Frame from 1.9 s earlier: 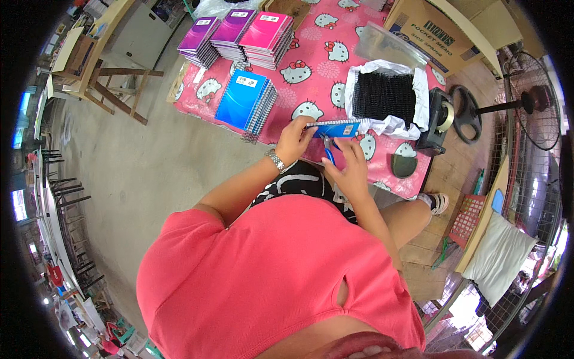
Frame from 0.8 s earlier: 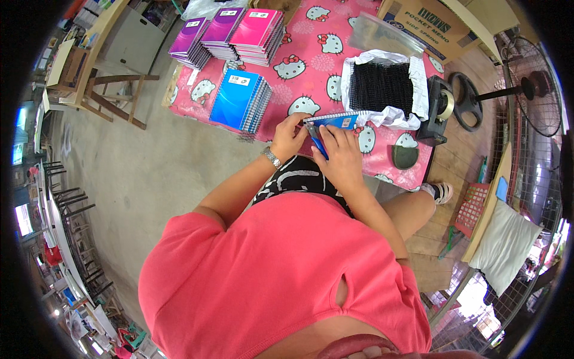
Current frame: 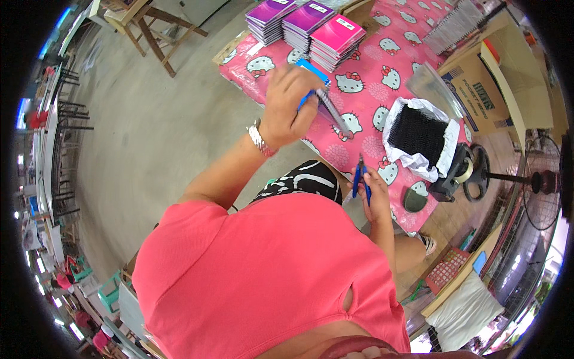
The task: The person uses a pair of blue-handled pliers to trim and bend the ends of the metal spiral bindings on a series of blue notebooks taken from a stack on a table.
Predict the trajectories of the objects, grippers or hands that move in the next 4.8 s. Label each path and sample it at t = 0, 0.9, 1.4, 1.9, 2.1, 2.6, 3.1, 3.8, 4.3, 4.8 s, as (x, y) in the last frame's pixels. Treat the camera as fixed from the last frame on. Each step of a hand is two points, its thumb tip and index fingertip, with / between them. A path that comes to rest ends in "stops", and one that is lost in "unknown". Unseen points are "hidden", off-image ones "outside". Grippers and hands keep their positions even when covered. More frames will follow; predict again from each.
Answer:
blue-handled pliers: (361, 177) (362, 144) (311, 128) (306, 122) (304, 122) (301, 125) (301, 127) (309, 126) stops
blue spiral notebook: (325, 106) (302, 86) stops
left hand: (320, 96)/(324, 88) (291, 93)/(297, 71) (280, 107)/(274, 105) (291, 124)/(286, 121) (285, 121)/(282, 121) (288, 128)/(283, 124) (283, 126)/(280, 123) stops
right hand: (363, 175)/(357, 165) (350, 151)/(352, 141) (322, 133)/(321, 118) (320, 123)/(320, 118) (320, 126)/(321, 121) (315, 128)/(316, 122) (317, 131)/(318, 127) (320, 125)/(322, 120) stops

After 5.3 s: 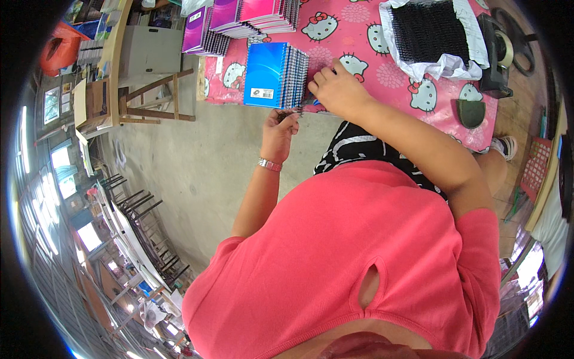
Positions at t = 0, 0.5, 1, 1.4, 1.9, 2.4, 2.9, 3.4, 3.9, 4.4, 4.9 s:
blue-handled pliers: (313, 101) (311, 103) (311, 103) (311, 103) (310, 102) (337, 103) (339, 101) (314, 101) (307, 108) (309, 108) (312, 105)
bunch of black wire offcuts: (287, 115) (288, 115) (289, 114) (291, 114) (294, 112) (234, 125) hidden hidden hidden hidden hidden
left hand: (296, 115)/(291, 111) (300, 113)/(294, 111) (301, 112)/(297, 111) (301, 112)/(297, 109) (303, 111)/(302, 111) (232, 112)/(234, 113) outside (291, 82)/(273, 59) (292, 82)/(280, 62) (293, 91)/(267, 43) (291, 95)/(278, 61)
right hand: (321, 91)/(321, 85) (320, 92)/(322, 89) (320, 93)/(322, 91) (325, 93)/(326, 88) (321, 95)/(322, 89) (345, 105)/(344, 92) (342, 109)/(341, 89) (320, 111)/(312, 87) (310, 121)/(298, 98) (311, 118)/(305, 101) (310, 111)/(308, 100)

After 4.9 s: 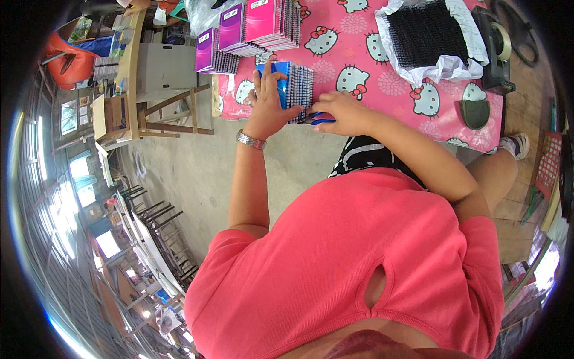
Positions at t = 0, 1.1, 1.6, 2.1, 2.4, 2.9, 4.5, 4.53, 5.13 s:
blue-handled pliers: (318, 118) (315, 118) (317, 113) (314, 114) (317, 114) (314, 113) hidden hidden (366, 95)
left hand: (298, 109)/(283, 78) (294, 110)/(273, 66) (298, 110)/(281, 74) (300, 112)/(284, 64) (300, 113)/(283, 66) (300, 112)/(284, 65) (303, 110)/(284, 64) (305, 109)/(283, 64) (323, 99)/(329, 66)
right hand: (316, 124)/(314, 113) (320, 123)/(318, 114) (326, 124)/(316, 109) (320, 122)/(313, 114) (326, 122)/(315, 109) (322, 120)/(318, 114) (323, 116)/(324, 113) (323, 117)/(324, 115) (369, 102)/(362, 82)

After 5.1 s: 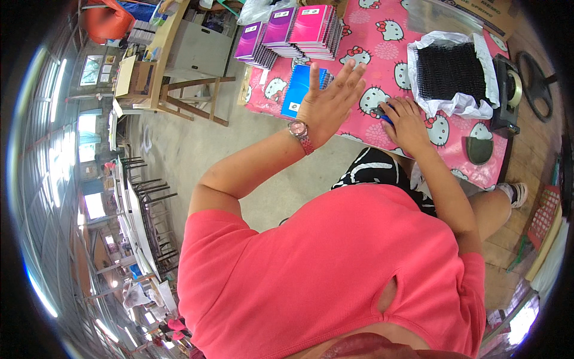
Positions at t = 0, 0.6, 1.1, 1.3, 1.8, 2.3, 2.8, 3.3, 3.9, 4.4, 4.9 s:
blue-handled pliers: (385, 116) (387, 113) (408, 118) (411, 116) (393, 119) (364, 111) (366, 110) (363, 111) (368, 113) stops
blue spiral notebook: (300, 90) (301, 91) (341, 85) (346, 76) (348, 71) stops
stack of blue spiral notebooks: (307, 92) (311, 93) (343, 93) (349, 84) (354, 78) stops
left hand: (347, 109)/(360, 81) (271, 102)/(297, 100) (348, 113)/(362, 109) (372, 95)/(378, 95) (363, 131)/(366, 130) (349, 113)/(341, 108) (338, 111)/(339, 107) (345, 113)/(341, 109) (342, 114)/(340, 109) (347, 115)/(344, 110) (341, 113)/(341, 108)
right hand: (386, 123)/(384, 104) (388, 121)/(390, 102) (405, 121)/(416, 104) (409, 120)/(421, 102) (397, 124)/(397, 104) (379, 107)/(373, 95) (378, 109)/(377, 104) (378, 113)/(377, 109) (379, 112)/(378, 109) (378, 108)/(378, 103) (378, 114)/(377, 110)

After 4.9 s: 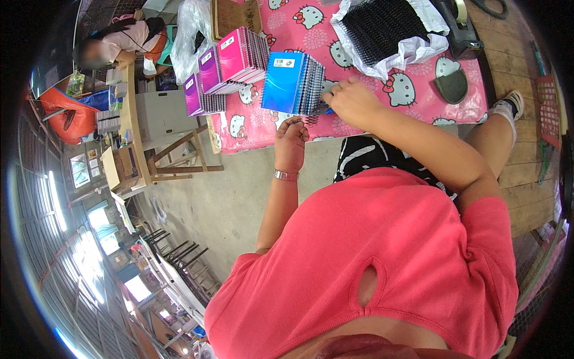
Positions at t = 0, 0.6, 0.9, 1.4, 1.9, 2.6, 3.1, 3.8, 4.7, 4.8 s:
blue-handled pliers: (326, 109) (327, 109) (321, 112) (320, 113) (323, 110) (323, 112) (323, 111) (360, 112) stops
bunch of black wire offcuts: (299, 124) (300, 124) (300, 124) (301, 123) (304, 122) (305, 129) (310, 123) (242, 117) hidden hidden
left hand: (301, 122)/(300, 117) (305, 122)/(303, 119) (310, 122)/(306, 119) (312, 122)/(307, 118) (316, 119)/(312, 118) (314, 123)/(308, 122) (315, 120)/(309, 119) (226, 119)/(234, 107) (157, 62)/(178, 57) (160, 58)/(179, 56)
right hand: (335, 105)/(334, 101) (334, 103)/(336, 101) (333, 106)/(334, 104) (333, 108)/(334, 105) (333, 104)/(335, 102) (336, 110)/(339, 111) (336, 109)/(337, 107) (363, 115)/(359, 101) stops

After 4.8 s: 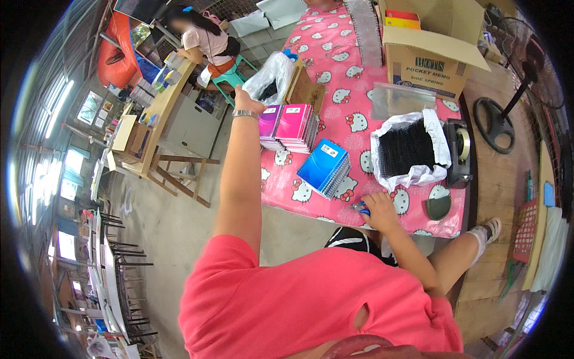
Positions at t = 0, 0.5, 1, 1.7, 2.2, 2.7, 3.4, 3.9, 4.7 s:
blue-handled pliers: (361, 208) (331, 201) (338, 201) (339, 200) (338, 199) (336, 199) stops
left hand: (238, 83)/(248, 92) (339, 171)/(339, 150) (334, 178)/(337, 157) (331, 183)/(338, 156) (330, 183)/(339, 154) (329, 183)/(340, 150) stops
right hand: (362, 213)/(364, 201) (330, 208)/(333, 189) (334, 209)/(337, 191) (335, 208)/(338, 193) (333, 210)/(335, 199) stops

